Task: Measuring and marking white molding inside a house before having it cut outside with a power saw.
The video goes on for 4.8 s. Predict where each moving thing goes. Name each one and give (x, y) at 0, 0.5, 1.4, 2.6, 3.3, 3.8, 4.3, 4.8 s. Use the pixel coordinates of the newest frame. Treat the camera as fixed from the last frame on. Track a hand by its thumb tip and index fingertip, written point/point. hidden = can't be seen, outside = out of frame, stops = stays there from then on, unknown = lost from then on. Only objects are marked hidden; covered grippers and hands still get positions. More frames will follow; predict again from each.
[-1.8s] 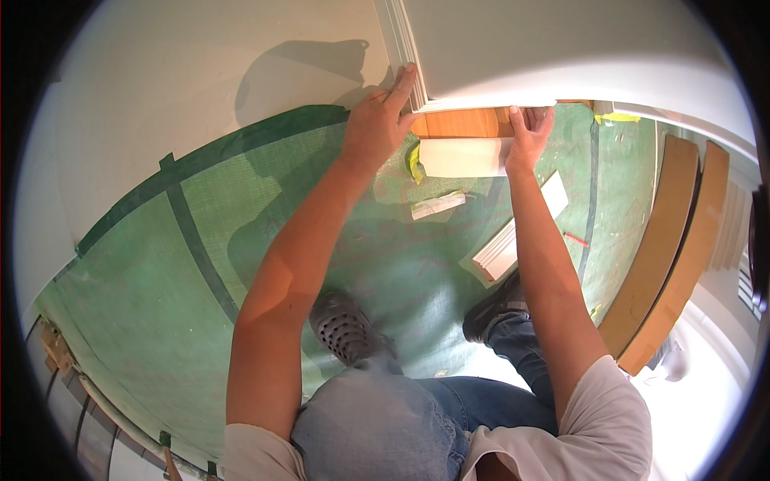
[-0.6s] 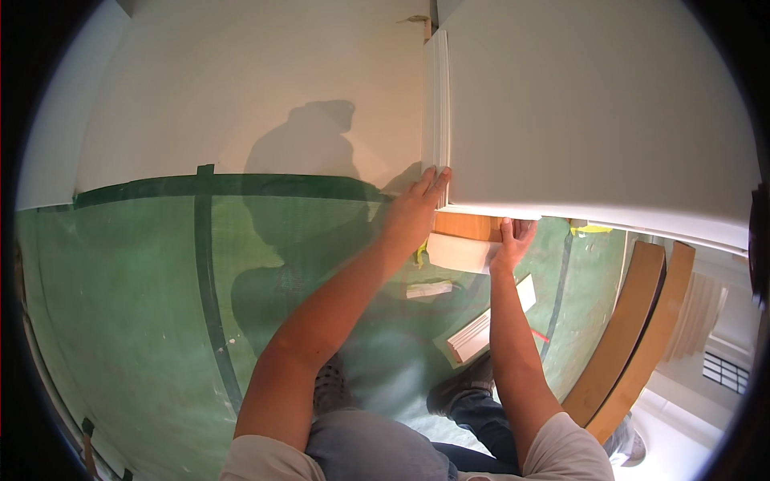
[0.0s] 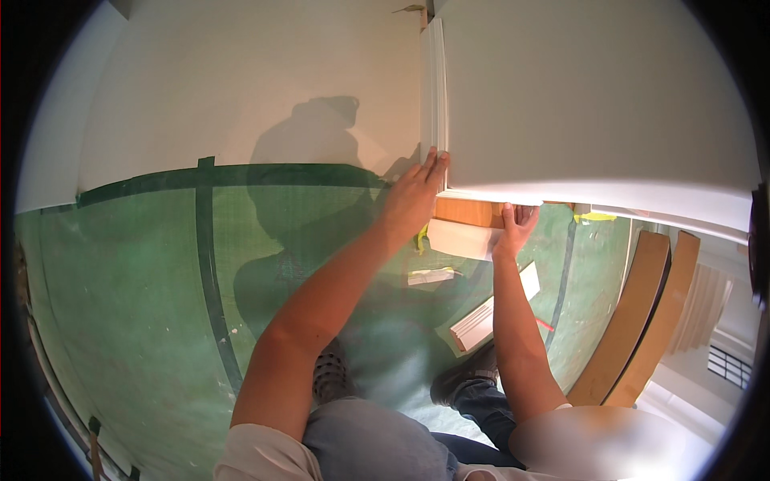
red carpenter pencil: (545, 325) (545, 325) (545, 325) (545, 325) (545, 325) (543, 319) (540, 321) (523, 294)
short white mitered molding piece: (491, 197) (488, 193) (484, 195) (478, 193) (473, 187) (464, 177) (446, 174) (445, 174)
left hand: (429, 191)/(444, 156) (428, 191)/(442, 150) (426, 193)/(438, 149) (431, 195)/(423, 155) (430, 186)/(419, 159) (422, 174)/(404, 151) (411, 179)/(387, 183) (413, 175)/(392, 180)
right hand: (507, 205)/(534, 203) (506, 201)/(536, 203) (510, 202)/(530, 202) (500, 198)/(524, 197) (554, 277)/(557, 258) (531, 334)/(533, 319) (531, 321)/(533, 312) (505, 294)/(510, 303)

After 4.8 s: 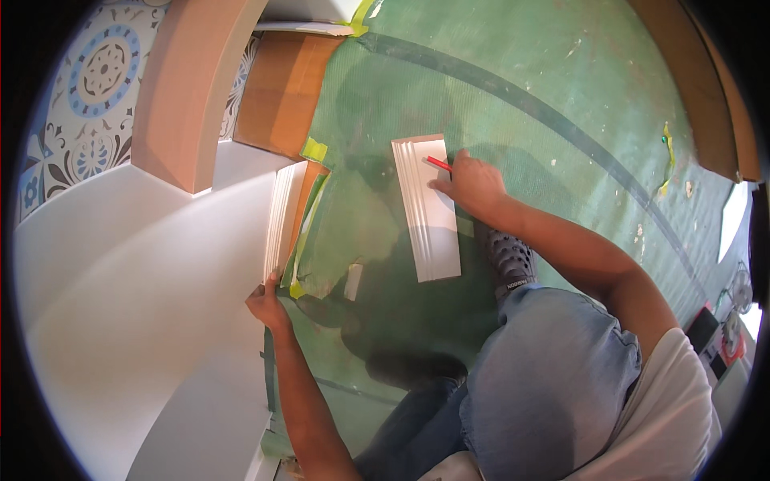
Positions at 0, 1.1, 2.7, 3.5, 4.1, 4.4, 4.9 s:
white grooved molding piece: (428, 208) (399, 206) (401, 196) (386, 170) (388, 156) stops
red carpenter pencil: (443, 166) (390, 149) (431, 197) (404, 191) (401, 186) (397, 178) (391, 176)
left hand: (270, 273)/(271, 292) (274, 277)/(260, 280) (275, 273)/(258, 279) (275, 273)/(259, 279) (273, 273)/(264, 285) (275, 272)/(257, 279) (274, 272)/(263, 284)
right hand: (436, 184)/(463, 169) (386, 179)/(405, 153) (406, 218)/(407, 173) (397, 198)/(391, 159) (408, 190)/(401, 149) (412, 185)/(406, 150) (409, 185)/(405, 158)

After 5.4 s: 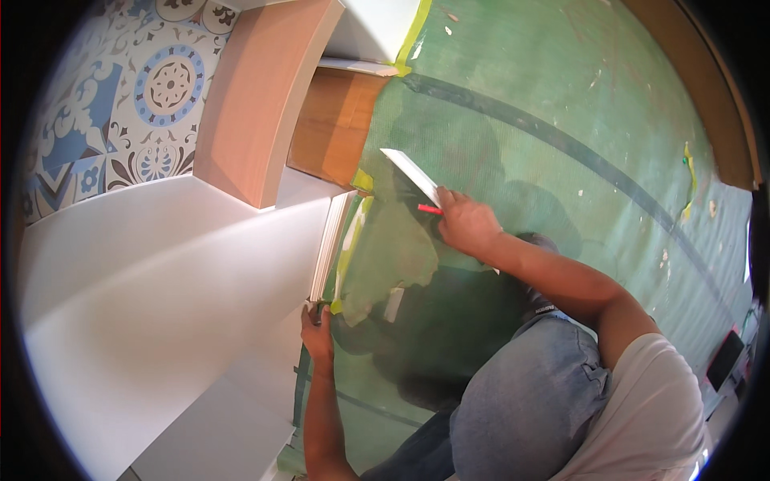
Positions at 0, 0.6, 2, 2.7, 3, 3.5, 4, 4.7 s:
white grooved molding piece: (430, 190) (378, 169) (336, 196) (341, 200) (347, 201) (340, 196) stops
red carpenter pencil: (433, 210) (400, 187) (364, 216) (381, 198) (404, 166) (383, 192) (372, 202) (375, 205)
short white mitered molding piece: (328, 244) (365, 282) stops
left hand: (326, 308)/(306, 305) (354, 280)/(342, 268) (357, 233)/(362, 233) (351, 197)/(358, 209) (354, 197)/(354, 206) (362, 196)/(364, 202) (373, 201)/(366, 203) (378, 202)/(369, 205)
right hand: (448, 221)/(445, 193) (420, 192)/(410, 181) (368, 223)/(353, 200) (386, 211)/(366, 196) (393, 153)/(377, 167) (350, 195)/(355, 193) (343, 201)/(351, 198) (347, 208)/(351, 199)

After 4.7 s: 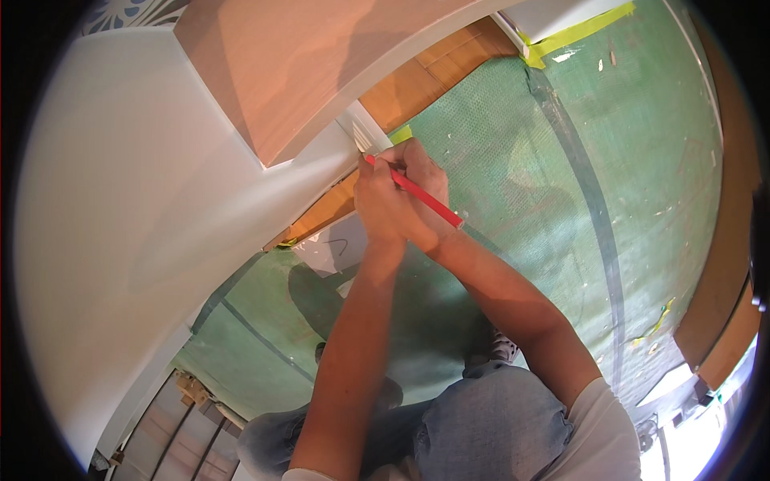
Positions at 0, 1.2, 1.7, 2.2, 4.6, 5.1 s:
white grooved molding piece: (366, 136) (360, 136) (385, 320) outside hidden hidden
red carpenter pencil: (414, 190) (480, 314) hidden hidden hidden hidden
left hand: (406, 172)/(393, 168) (385, 147)/(369, 149) (384, 364)/(368, 346) outside unknown
right hand: (376, 170)/(388, 163) (474, 315)/(467, 306) (467, 321)/(466, 316) outside unknown

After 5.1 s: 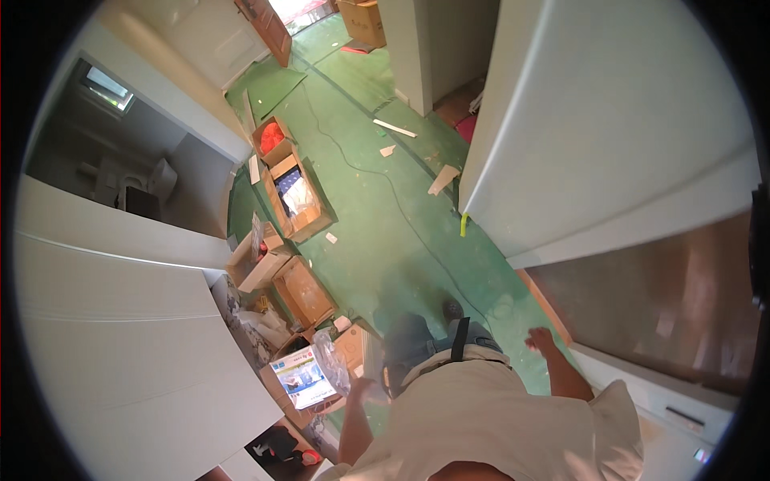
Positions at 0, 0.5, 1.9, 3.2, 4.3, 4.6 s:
white grooved molding piece: (373, 361) hidden (276, 103) (287, 12) (267, 29) (257, 18)
left hand: (375, 386)/(373, 384) (344, 317)/(347, 317) (275, 105)/(271, 114) (277, 18)/(277, 20) (269, 27)/(268, 30) (257, 17)/(256, 20)
right hand: (529, 331)/(530, 335) (462, 212)/(464, 217) (374, 73)/(376, 78) (325, 12)/(325, 16) outside outside

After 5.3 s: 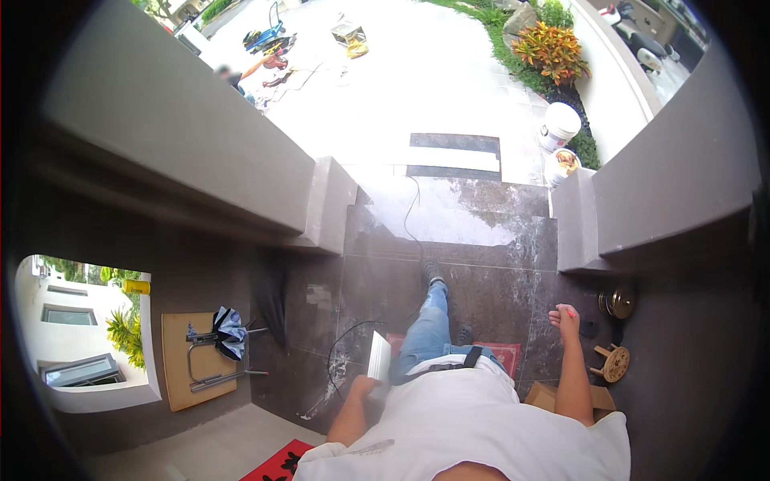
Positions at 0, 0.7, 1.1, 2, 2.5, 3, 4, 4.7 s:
white grooved molding piece: (379, 363) (383, 197) (412, 278) (376, 189) (375, 184) (346, 164) (289, 150) (262, 156)
red carpenter pencil: hidden (543, 254) (553, 173) (465, 111) hidden hidden hidden hidden
left hand: (382, 384)/(372, 383) (389, 218)/(385, 224) (420, 288)/(413, 297) (387, 194)/(384, 205) (385, 182)/(386, 189) (356, 165)/(355, 169) (295, 146)/(298, 152) (266, 156)/(269, 160)
right hand: (558, 307)/(554, 309) (545, 246)/(543, 252) (553, 165)/(550, 170) (458, 104)/(459, 109) (438, 100)/(440, 102) (388, 72)/(391, 75) (323, 85)/(326, 87) (311, 85)/(314, 87)

